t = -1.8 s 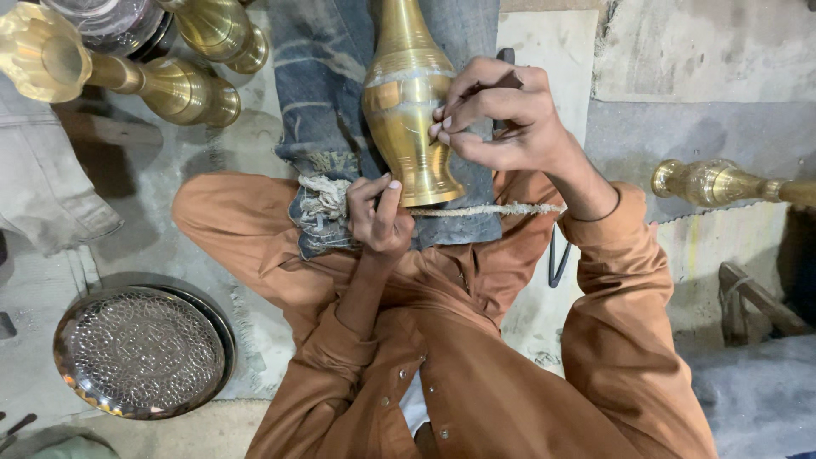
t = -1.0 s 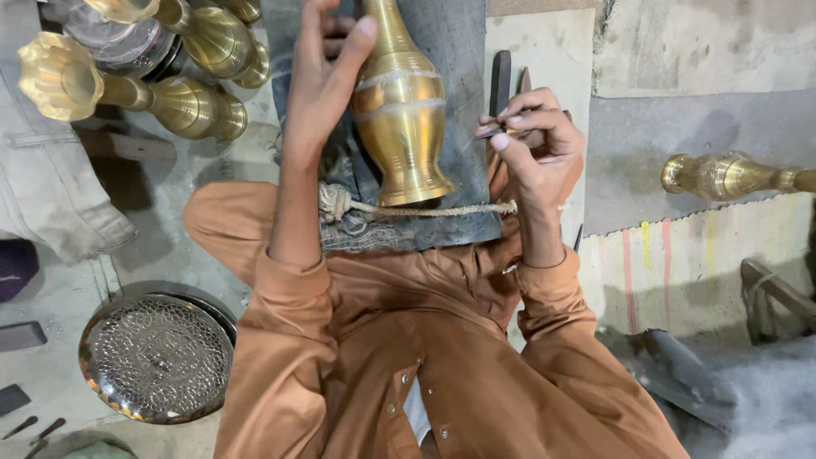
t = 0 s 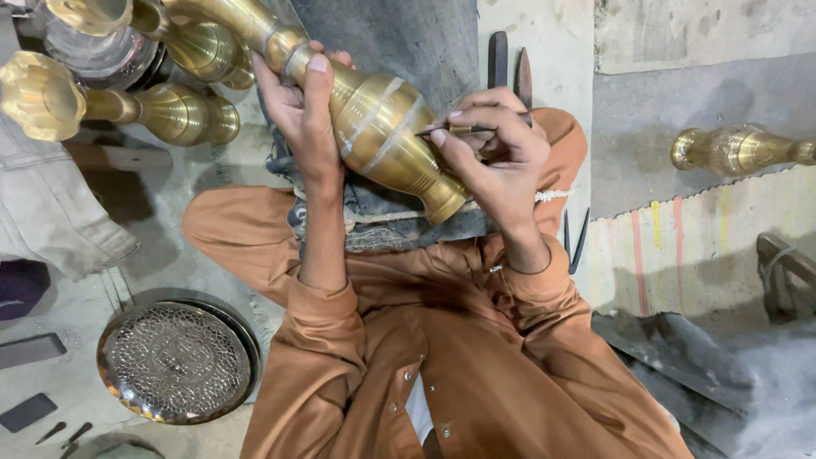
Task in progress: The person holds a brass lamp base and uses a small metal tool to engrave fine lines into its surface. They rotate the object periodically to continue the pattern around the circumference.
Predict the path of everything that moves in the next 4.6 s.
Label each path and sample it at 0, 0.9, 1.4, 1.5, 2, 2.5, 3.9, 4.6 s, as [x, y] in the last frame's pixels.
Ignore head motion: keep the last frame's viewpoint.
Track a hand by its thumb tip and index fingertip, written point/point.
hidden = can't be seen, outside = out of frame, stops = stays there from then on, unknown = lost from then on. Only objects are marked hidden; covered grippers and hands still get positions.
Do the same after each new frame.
small metal engraving tool: [469, 128] [467, 124] [468, 125] [468, 125] [473, 130] [470, 121] [480, 132] [485, 143]
left hand: [319, 63]/[280, 27] [315, 78]/[261, 38] [312, 79]/[257, 42] [312, 78]/[258, 41] [310, 75]/[256, 42] [309, 77]/[251, 41] [309, 74]/[252, 42] [308, 70]/[248, 46]
right hand: [439, 136]/[452, 123] [438, 132]/[449, 122] [438, 133]/[449, 123] [438, 135]/[450, 124] [441, 135]/[451, 130] [437, 130]/[449, 120] [450, 138]/[457, 139] [450, 147]/[462, 147]

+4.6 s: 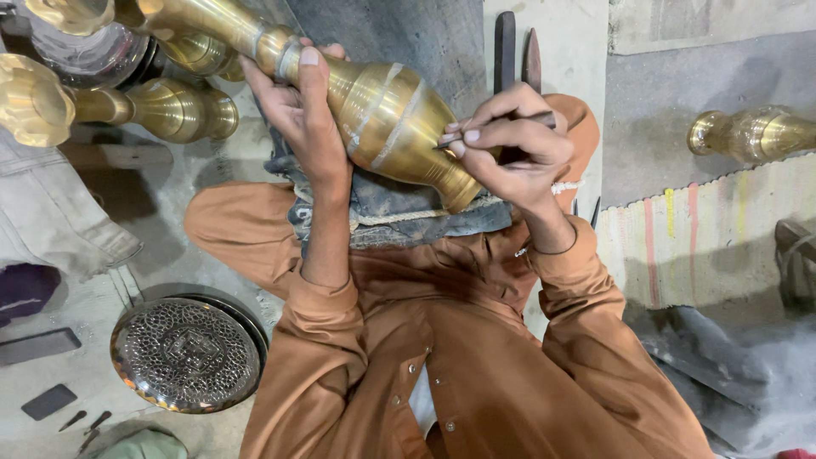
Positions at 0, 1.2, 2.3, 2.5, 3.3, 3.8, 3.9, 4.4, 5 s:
small metal engraving tool: [492, 133] [488, 132] [478, 98] [478, 95] [478, 96] [480, 105] [477, 102] [479, 105] [484, 118]
right hand: [455, 138]/[468, 138] [450, 143]/[462, 141] [447, 115]/[454, 102] [445, 111]/[452, 99] [442, 114]/[452, 103] [445, 119]/[454, 109] [444, 117]/[453, 107] [446, 116]/[456, 106] [451, 130]/[459, 126]

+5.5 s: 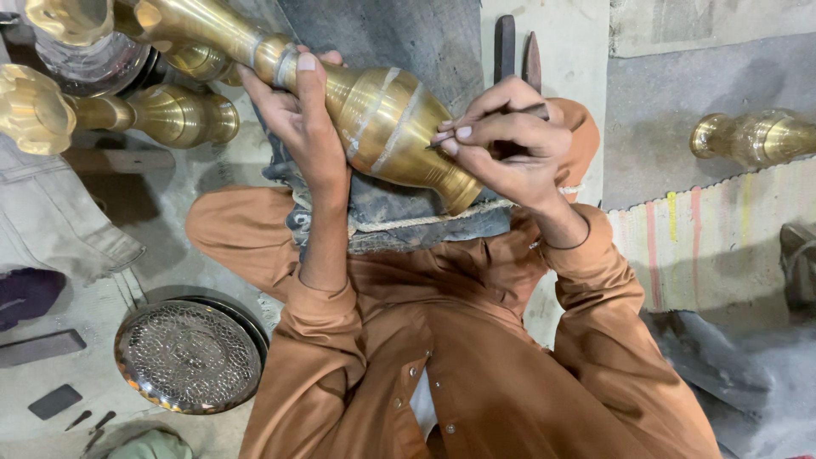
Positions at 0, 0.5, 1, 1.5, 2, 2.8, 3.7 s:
brass lamp base with grey bands: [381, 119] [381, 117] [379, 116] [379, 116] [378, 116] [380, 112] [389, 134]
small metal engraving tool: [486, 129] [478, 125] [478, 125] [480, 128] [484, 142] [509, 115] [471, 123]
left hand: [307, 66]/[243, 44] [306, 64]/[240, 40] [304, 65]/[243, 39] [302, 66]/[239, 38] [303, 66]/[244, 40] [336, 22]/outside [376, 44]/outside
right hand: [446, 140]/[457, 136] [441, 141]/[449, 129] [441, 141]/[450, 129] [443, 143]/[451, 135] [444, 152]/[450, 150] [470, 133]/[481, 111] [433, 144]/[440, 130]

